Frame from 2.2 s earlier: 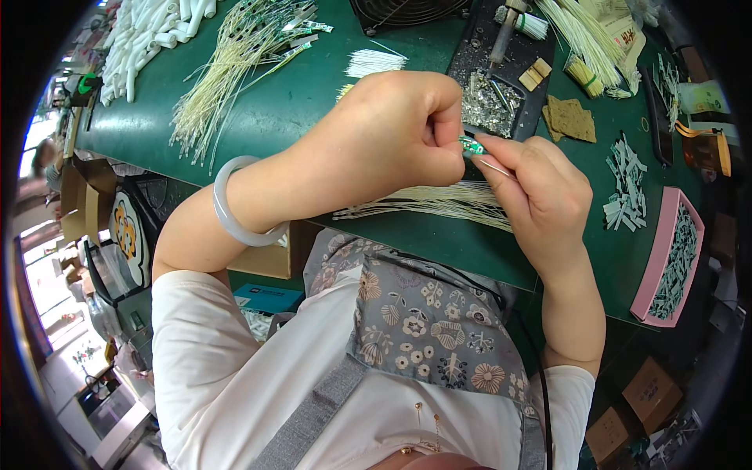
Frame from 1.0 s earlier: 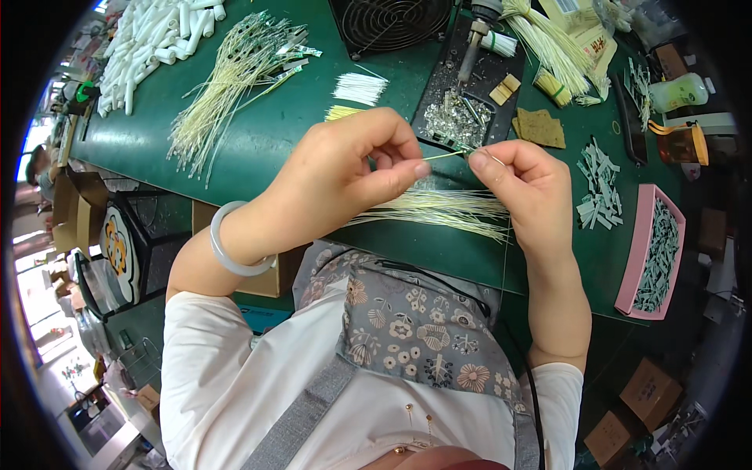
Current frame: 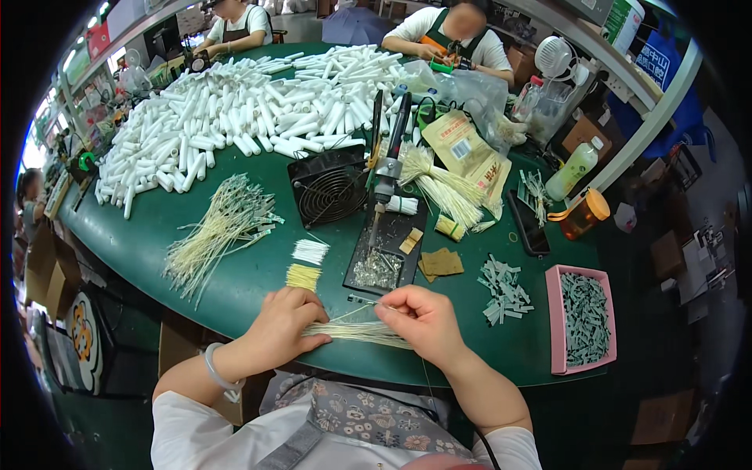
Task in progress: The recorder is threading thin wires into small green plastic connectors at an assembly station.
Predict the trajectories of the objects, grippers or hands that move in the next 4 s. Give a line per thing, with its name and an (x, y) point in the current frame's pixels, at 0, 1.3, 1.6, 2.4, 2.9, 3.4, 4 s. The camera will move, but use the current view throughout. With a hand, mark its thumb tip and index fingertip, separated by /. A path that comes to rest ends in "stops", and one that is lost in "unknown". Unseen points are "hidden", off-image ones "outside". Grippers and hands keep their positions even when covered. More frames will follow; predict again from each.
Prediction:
small green circuit board: (360, 301) (348, 320) hidden hidden (375, 314) (363, 310) (371, 313)
thin silver solder wire: (391, 309) (373, 318) (377, 327) (390, 311) (399, 300) (386, 303) (395, 295)
long cream wire: hidden (325, 297) (312, 308) (334, 304) (349, 301) (349, 308) (305, 339)
left hand: (322, 345)/(321, 324) (305, 306)/(302, 302) (280, 314)/(277, 311) (344, 320)/(339, 317) (340, 300)/(337, 311) (345, 306)/(338, 321) (369, 302)/(364, 299)
right hand: (376, 313)/(375, 307) (363, 325)/(364, 319) (367, 332)/(368, 326) (367, 331)/(367, 323) (388, 307)/(385, 289) (378, 304)/(370, 290) (381, 301)/(379, 295)

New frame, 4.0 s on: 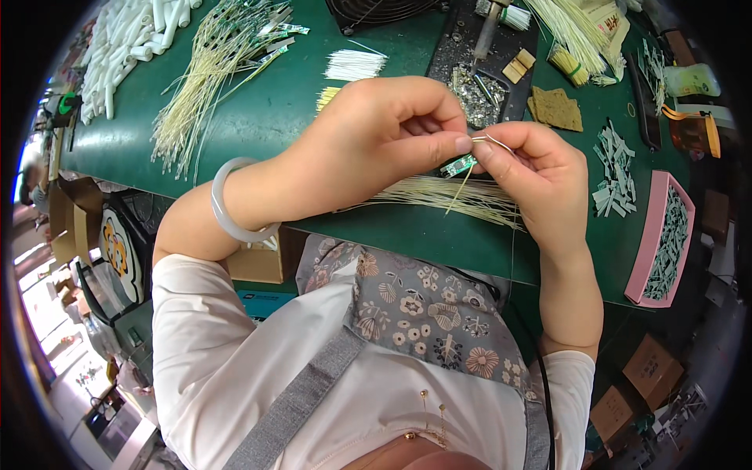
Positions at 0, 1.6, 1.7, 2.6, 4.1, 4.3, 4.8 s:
small green circuit board: (458, 166) (473, 94) (473, 93) (474, 77) (473, 92) (475, 87) (477, 85)
thin silver solder wire: (498, 143) (484, 112) (483, 111) (484, 94) (487, 100) (488, 97) (489, 93)
left hand: (460, 149)/(449, 142) (450, 108)/(434, 101) (450, 107)/(434, 101) (451, 90)/(435, 89) (447, 102)/(432, 96) stops
right hand: (475, 148)/(472, 137) (485, 125)/(498, 128) (484, 125)/(498, 127) (486, 110)/(498, 110) (488, 111)/(496, 110) (489, 108)/(498, 108) (491, 103)/(499, 104)

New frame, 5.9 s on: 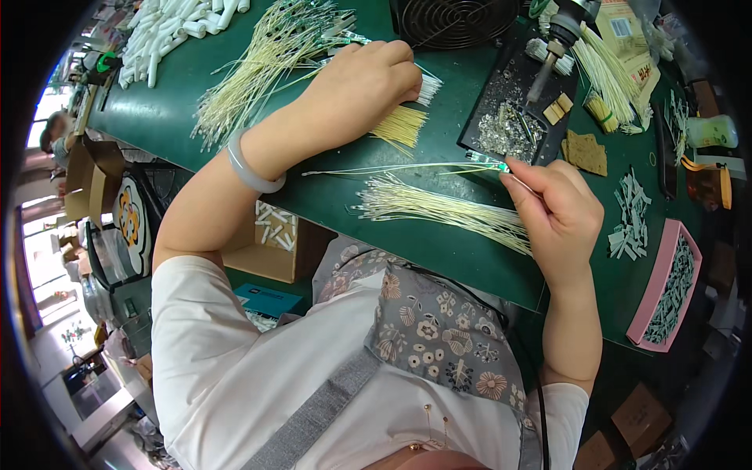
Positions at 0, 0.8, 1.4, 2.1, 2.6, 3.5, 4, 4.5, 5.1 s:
small green circuit board: (488, 162) (502, 173) (504, 149) (515, 128) (521, 119) (513, 127) (516, 126) (519, 121) (516, 130)
thin silver solder wire: (523, 184) (525, 188) (517, 159) (525, 139) (530, 130) (523, 138) (529, 134) (528, 132) (538, 132)
left hand: (405, 93)/(405, 84) (486, 170)/(477, 160) (486, 156)/(478, 144) (497, 130)/(487, 120) (508, 120)/(494, 112) (493, 127)/(484, 120) (497, 128)/(489, 119) (499, 126)/(489, 115) (495, 132)/(485, 121)
right hand: (506, 180)/(511, 164) (503, 184)/(510, 165) (522, 170)/(529, 171) (522, 152)/(533, 151) (529, 142)/(536, 142) (523, 150)/(529, 148) (529, 147)/(538, 145) stops

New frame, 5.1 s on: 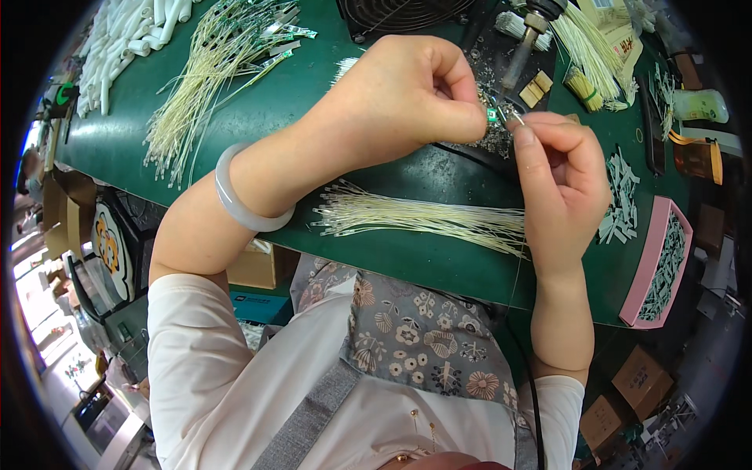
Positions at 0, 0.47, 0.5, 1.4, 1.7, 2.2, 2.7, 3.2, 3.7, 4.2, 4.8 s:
small green circuit board: (491, 115) (477, 139) (476, 140) (344, 48) (302, 30) stops
small green circuit board: hidden hidden hidden hidden hidden (521, 160) (479, 161) (444, 176) (443, 162) (467, 160) (483, 148)
thin silver solder wire: (517, 117) (511, 157) (505, 154) (622, 150) (637, 147) (539, 166) (519, 174) (479, 172) (480, 166) (508, 169) (526, 149)
short yellow wire: hidden hidden hidden hidden hidden hidden hidden hidden hidden (424, 158) (437, 149)
left hand: (466, 119)/(454, 108) (445, 147)/(444, 136) (442, 146)/(440, 135) (240, 29)/(228, 26) (300, 83)/(290, 73) (357, 141)/(354, 129) (348, 124)/(346, 116) (355, 115)/(352, 103) (420, 163)/(428, 145) (436, 164)/(436, 155) (455, 156)/(443, 149)
right hand: (509, 133)/(520, 134) (486, 159)/(489, 136) (493, 158)/(494, 135) (616, 150)/(619, 148) (629, 146)/(629, 142) (533, 171)/(531, 161) (499, 173)/(497, 160) (464, 180)/(466, 171) (460, 171)/(461, 156) (480, 164)/(473, 145) (518, 159)/(521, 144)

